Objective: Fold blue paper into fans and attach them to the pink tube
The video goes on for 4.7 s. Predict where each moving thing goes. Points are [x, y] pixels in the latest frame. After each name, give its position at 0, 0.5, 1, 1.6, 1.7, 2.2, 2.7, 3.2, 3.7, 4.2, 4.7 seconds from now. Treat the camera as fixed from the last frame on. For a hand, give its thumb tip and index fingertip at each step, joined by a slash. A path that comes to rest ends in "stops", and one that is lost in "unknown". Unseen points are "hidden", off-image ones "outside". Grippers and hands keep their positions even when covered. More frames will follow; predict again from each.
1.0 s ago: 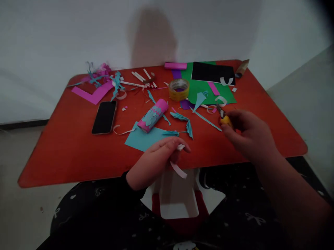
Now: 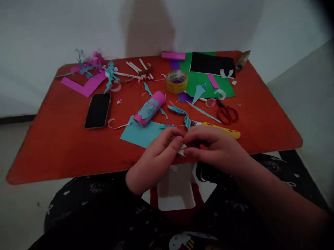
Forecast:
yellow utility knife: [215, 129] [215, 129] [215, 129] [208, 127] [208, 127] [222, 127] [194, 144] stops
long white tape strip: [182, 150] [188, 143] [190, 147] [184, 135] [182, 133] [174, 129] [176, 121] stops
left hand: [183, 137]/[185, 140] [190, 146]/[184, 148] [185, 144]/[185, 151] [177, 142]/[177, 138] [176, 140]/[176, 136] [174, 131]/[174, 130] [177, 131]/[168, 131] [175, 131]/[176, 135] [173, 130]/[173, 137] [172, 132]/[172, 135] [169, 132]/[171, 136]
right hand: [183, 149]/[183, 147] [191, 135]/[194, 136] [201, 133]/[202, 133] [211, 123]/[209, 121] [208, 128]/[209, 121] [217, 130]/[211, 126] [193, 148]/[191, 150] [192, 148]/[189, 146] [190, 148]/[190, 150] [191, 149]/[191, 153] [192, 150]/[196, 156]

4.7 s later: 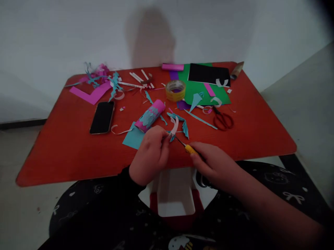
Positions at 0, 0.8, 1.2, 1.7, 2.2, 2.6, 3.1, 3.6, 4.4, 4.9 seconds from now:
yellow utility knife: [190, 149] [203, 135] [209, 144] stops
long white tape strip: [175, 127] [181, 133] [186, 138] [188, 134] [215, 107] [183, 110] [185, 119] [196, 132] [193, 136] [196, 132]
short white tape strip: hidden hidden hidden hidden [170, 129] [165, 121] [163, 122] [160, 122] stops
folded blue paper fan: [171, 134] [171, 134] [171, 134] [171, 134] [171, 134] [171, 134] [171, 138] [178, 134] [178, 143] [179, 147]
left hand: [167, 138]/[169, 141] [172, 139]/[171, 144] [175, 142]/[174, 146] [174, 139]/[173, 143] [164, 131]/[164, 134] [165, 131]/[167, 121] [173, 139]/[173, 135] [177, 136]/[177, 129] [183, 146]/[183, 135] [189, 154]/[184, 138]
right hand: [188, 155]/[192, 160] [202, 134]/[201, 129] [196, 133]/[199, 132] [199, 130]/[206, 132] [224, 112]/[229, 110] [183, 135]/[185, 116] [195, 123]/[203, 120] [194, 136]/[205, 129] [189, 139]/[200, 129] [189, 141]/[201, 131]

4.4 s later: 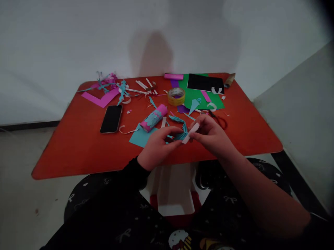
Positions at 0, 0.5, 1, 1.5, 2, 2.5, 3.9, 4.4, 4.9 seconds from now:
long white tape strip: [191, 133] [193, 129] [192, 131] [194, 131] [187, 131] [181, 132] [183, 138] stops
left hand: [183, 142]/[183, 133] [188, 148]/[184, 135] [181, 143]/[183, 137] [181, 144]/[183, 137] [182, 142]/[175, 127] [179, 144]/[176, 128] [181, 142]/[180, 141] [182, 143]/[181, 136] [180, 140]/[178, 140]
right hand: [188, 134]/[197, 127] [188, 135]/[198, 128] [186, 138]/[195, 133] [192, 137]/[194, 131] [190, 136]/[185, 131] [187, 140]/[180, 134] [183, 141]/[180, 139] stops

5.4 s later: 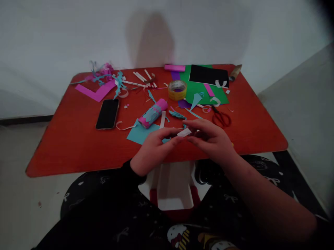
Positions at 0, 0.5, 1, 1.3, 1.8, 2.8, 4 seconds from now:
long white tape strip: [184, 133] [186, 132] [182, 129] [182, 130] [180, 133] hidden [187, 141]
folded blue paper fan: [173, 138] [175, 133] [178, 134] [178, 134] [176, 136] [179, 137] [185, 143]
left hand: [184, 139]/[185, 133] [181, 137]/[178, 130] [176, 134]/[177, 131] [180, 138]/[181, 134] [180, 137]/[181, 134] [179, 139]/[183, 134] [182, 141]/[185, 140]
right hand: [187, 138]/[181, 125] [186, 138]/[187, 131] [184, 137]/[186, 132] [188, 135]/[184, 134] [185, 137]/[182, 137] [186, 134]/[182, 132] [189, 138]/[192, 139]

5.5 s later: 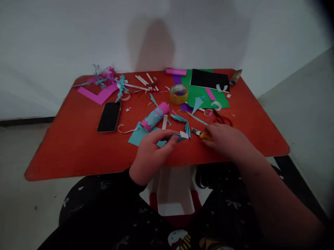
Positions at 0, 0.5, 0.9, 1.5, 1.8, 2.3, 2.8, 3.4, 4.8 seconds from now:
yellow utility knife: [205, 135] [198, 146] [195, 149] stops
long white tape strip: [184, 135] [177, 124] stops
folded blue paper fan: [175, 136] [167, 130] stops
left hand: [178, 138]/[178, 135] [170, 133]/[172, 124] stops
right hand: [204, 137]/[207, 134] [194, 149]/[194, 138] [189, 154]/[191, 145] [190, 155]/[190, 146] stops

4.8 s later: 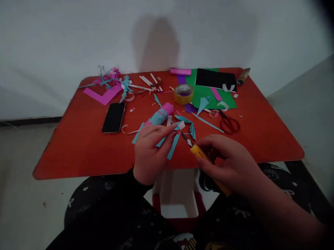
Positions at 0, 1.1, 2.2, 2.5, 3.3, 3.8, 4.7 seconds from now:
yellow utility knife: [200, 154] [201, 155] [201, 154] [203, 153] [206, 133] [234, 149] [234, 149]
folded blue paper fan: [173, 130] [174, 130] [174, 130] [175, 130] [174, 133] [182, 136] [181, 137]
left hand: [174, 134]/[178, 125] [174, 134]/[178, 126] [175, 135]/[179, 126] [175, 136]/[179, 128] [177, 135]/[179, 128] [184, 139]/[187, 133] [185, 139]/[188, 134]
right hand: [196, 158]/[193, 150] [198, 159]/[195, 151] [197, 157]/[194, 150] [198, 155]/[196, 150] [204, 134]/[205, 132] [192, 137]/[201, 134] [189, 138]/[198, 135]

